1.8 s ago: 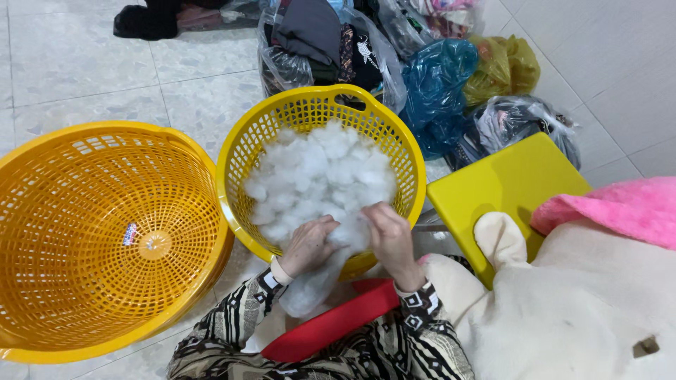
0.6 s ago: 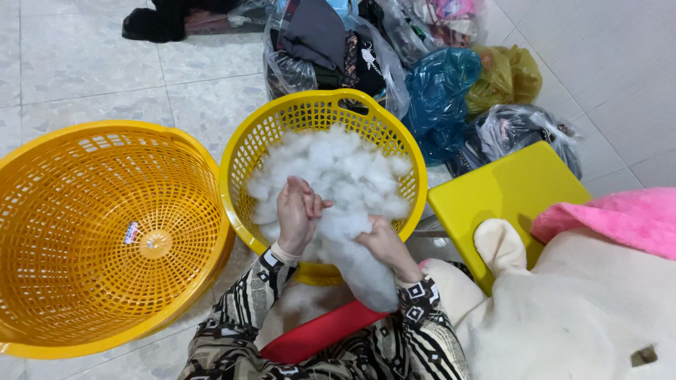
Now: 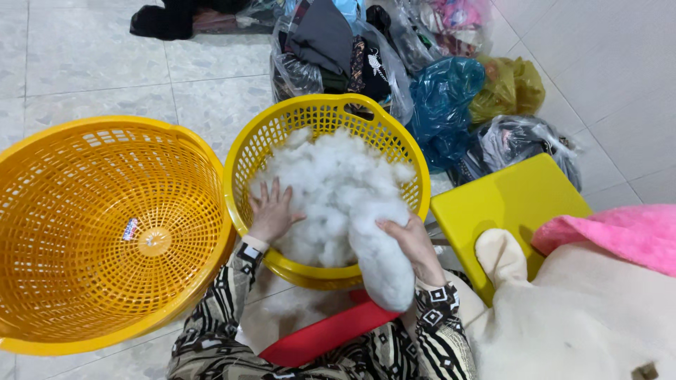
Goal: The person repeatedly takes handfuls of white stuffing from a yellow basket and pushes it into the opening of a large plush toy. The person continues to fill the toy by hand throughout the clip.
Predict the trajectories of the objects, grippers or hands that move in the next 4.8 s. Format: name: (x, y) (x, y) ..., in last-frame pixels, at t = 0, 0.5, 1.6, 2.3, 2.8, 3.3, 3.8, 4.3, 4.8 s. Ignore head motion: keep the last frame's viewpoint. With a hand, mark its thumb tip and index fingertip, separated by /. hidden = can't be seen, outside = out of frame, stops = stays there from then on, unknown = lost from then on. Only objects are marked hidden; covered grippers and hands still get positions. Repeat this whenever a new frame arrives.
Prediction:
large wad of white stuffing: (380, 256) (343, 248) (357, 242) (371, 257) (358, 239) (333, 263) (330, 262) (363, 251) (381, 266)
left hand: (309, 203)/(296, 177) (357, 234)/(356, 202) (330, 222)/(334, 197) (235, 184)/(241, 182) (317, 208)/(306, 172) (354, 248)/(359, 230) (342, 232)/(341, 218) (350, 226)/(350, 204) (273, 176)/(288, 175)
right hand: (381, 220)/(380, 204) (368, 218)/(374, 212) (349, 237)/(349, 218) (367, 231)/(370, 223) (375, 218)/(376, 205) (370, 230)/(371, 229) (410, 214)/(423, 195) (356, 253)/(358, 236) (377, 249)/(379, 239)

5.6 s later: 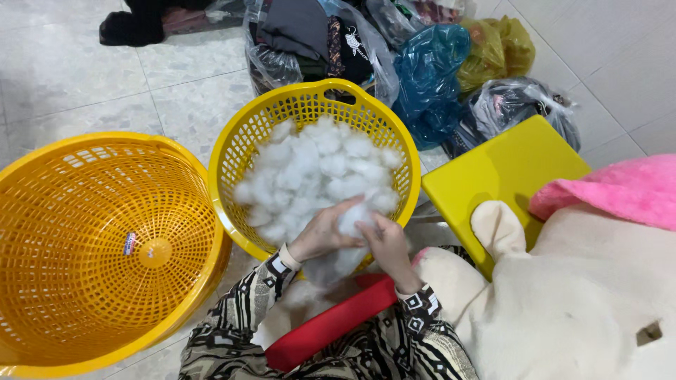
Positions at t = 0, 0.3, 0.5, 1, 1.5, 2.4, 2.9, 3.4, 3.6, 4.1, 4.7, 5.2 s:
large wad of white stuffing: (341, 247) (328, 270) (333, 257) (364, 243) (382, 245) (366, 238) (347, 263) (356, 230) (362, 229) (356, 253) (367, 222) (344, 231)
left hand: (361, 246)/(358, 202) (344, 253)/(348, 237) (339, 230)/(337, 214) (351, 222)/(353, 199) (249, 143)/(248, 133) (373, 257)/(368, 205) (347, 254)/(348, 243) (354, 239)/(347, 215) (349, 231)/(338, 194) (252, 180)/(269, 179) (309, 169)/(294, 146) (353, 227)/(346, 190)
right hand: (364, 226)/(366, 219) (486, 218)/(478, 214) (468, 205)/(476, 197) (359, 243)/(358, 225) (381, 233)/(384, 218) (376, 232)/(381, 221) (543, 264)/(544, 233) (374, 209)/(384, 187) (354, 235)/(368, 200) (348, 241)/(353, 229) (374, 214)/(373, 205) (377, 224)/(364, 209)

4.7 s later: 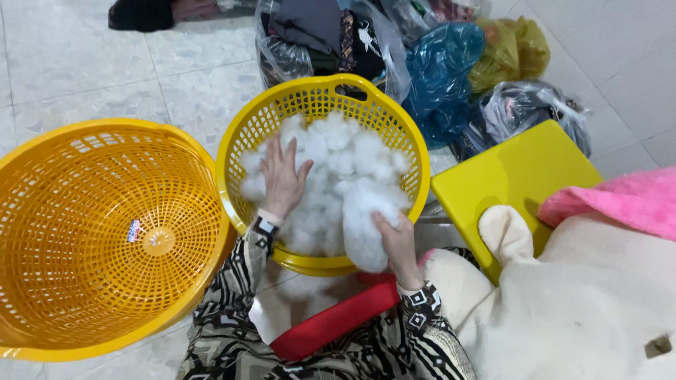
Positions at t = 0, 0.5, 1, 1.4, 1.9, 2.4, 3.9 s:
large wad of white stuffing: (369, 225) (346, 233) (340, 262) (326, 263) (339, 226) (357, 231) (331, 262)
left hand: (311, 170)/(297, 148) (355, 229)/(349, 192) (355, 247)/(352, 238) (337, 249)/(342, 239) (333, 219)/(331, 207) (340, 206)/(339, 194) (334, 248)/(339, 232)
right hand: (376, 217)/(375, 207) (380, 226)/(367, 211) (373, 227)/(378, 227) (470, 162)/(472, 157) (367, 206)/(366, 189) (347, 236)/(357, 214) (490, 210)/(485, 212)

